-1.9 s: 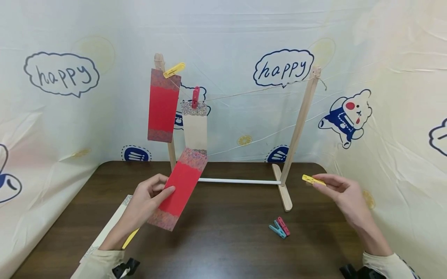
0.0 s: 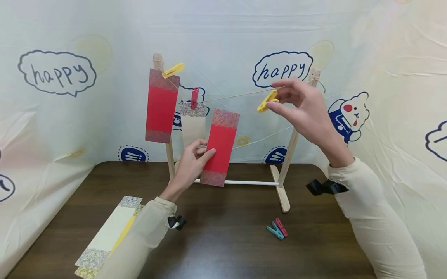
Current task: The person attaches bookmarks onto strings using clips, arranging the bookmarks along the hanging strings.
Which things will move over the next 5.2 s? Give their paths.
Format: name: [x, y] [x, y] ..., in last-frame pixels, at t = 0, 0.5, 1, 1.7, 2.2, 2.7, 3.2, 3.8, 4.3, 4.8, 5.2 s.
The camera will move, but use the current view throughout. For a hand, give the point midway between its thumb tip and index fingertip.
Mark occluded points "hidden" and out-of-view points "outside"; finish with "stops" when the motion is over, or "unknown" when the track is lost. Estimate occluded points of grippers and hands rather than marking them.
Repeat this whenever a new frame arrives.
red bookmark: [220, 148] [225, 144] [228, 140] [230, 142] [229, 142] [231, 137] stops
yellow clip: [267, 102] [243, 85] [237, 89] [234, 101] stops
left hand: [208, 148] [213, 145] [215, 143] [217, 145] [217, 145] [204, 155] [191, 166] [179, 179] [168, 189] [154, 197] [145, 201]
right hand: [263, 96] [237, 78] [229, 81] [225, 95] [223, 97] [234, 95] [248, 123] [258, 151] [264, 177] [272, 193] [276, 202]

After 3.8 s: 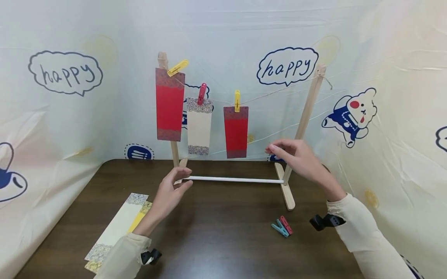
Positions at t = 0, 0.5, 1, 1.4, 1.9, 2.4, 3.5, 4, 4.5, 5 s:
cream bookmark with patterned ends: [117, 228] [117, 228] [117, 228] [117, 228] [117, 228] [117, 228] [129, 230] [133, 226] [144, 220] [157, 220]
left hand: [184, 177] [173, 187] [160, 195] [151, 198] [142, 203] [126, 210] [118, 227] [120, 214] [132, 211] [143, 212]
right hand: [263, 149] [269, 175] [277, 190] [281, 200] [288, 207] [285, 216] [279, 223] [282, 222] [283, 219] [280, 221]

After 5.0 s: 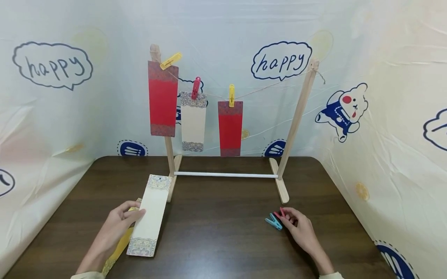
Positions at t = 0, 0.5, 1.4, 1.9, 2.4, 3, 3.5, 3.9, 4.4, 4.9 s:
cream bookmark with patterned ends: [151, 215] [161, 213] [202, 191] [212, 181] [224, 175] [238, 167] [250, 157] [257, 146] [262, 139] [260, 139]
red clip: [283, 213] [287, 211] [298, 195] [308, 187] [311, 167] [311, 151] [310, 129] [296, 107] [280, 84] [270, 87]
left hand: [137, 209] [145, 208] [179, 192] [190, 183] [205, 176] [218, 167] [230, 157] [239, 146] [244, 139] [243, 140]
right hand: [274, 215] [281, 209] [297, 195] [306, 184] [307, 165] [306, 149] [304, 132] [293, 107] [276, 76] [261, 79]

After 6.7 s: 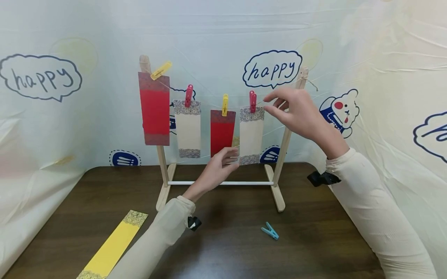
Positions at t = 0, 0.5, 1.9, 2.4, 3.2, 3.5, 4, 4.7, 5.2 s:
yellow bookmark: [113, 247] [113, 247] [113, 247] [113, 247] [113, 247] [113, 247] [113, 247] [119, 252] [127, 260]
left hand: [232, 158] [223, 165] [188, 187] [171, 200] [138, 213] [126, 217] [108, 228] [111, 245] [123, 251]
right hand: [259, 104] [266, 125] [273, 183] [271, 203] [267, 217] [265, 216] [263, 224] stops

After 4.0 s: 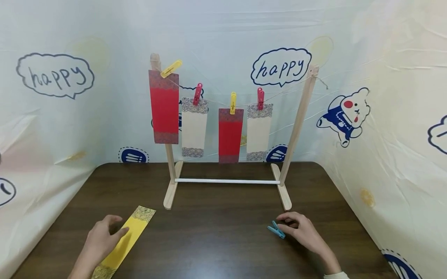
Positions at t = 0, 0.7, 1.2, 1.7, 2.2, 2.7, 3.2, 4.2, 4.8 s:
yellow bookmark: [125, 243] [131, 245] [138, 253] [142, 254] [154, 248] [180, 233] [208, 227] [248, 185] [275, 158]
blue clip: [277, 229] [277, 226] [278, 224] [278, 220] [286, 216] [290, 218] [308, 223] [328, 166] [331, 130]
left hand: [117, 223] [120, 239] [132, 245] [137, 243] [144, 229] [159, 224] [182, 221] [232, 179] [259, 151]
right hand: [270, 223] [268, 227] [270, 225] [271, 222] [278, 213] [282, 215] [297, 217] [327, 162] [331, 123]

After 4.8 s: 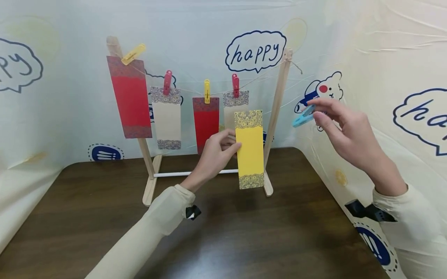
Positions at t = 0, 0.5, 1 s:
yellow bookmark: [250, 150] [266, 127] [275, 118]
blue clip: [305, 117] [291, 87] [275, 66]
left hand: [236, 142] [250, 119] [257, 108]
right hand: [305, 110] [291, 77] [270, 54]

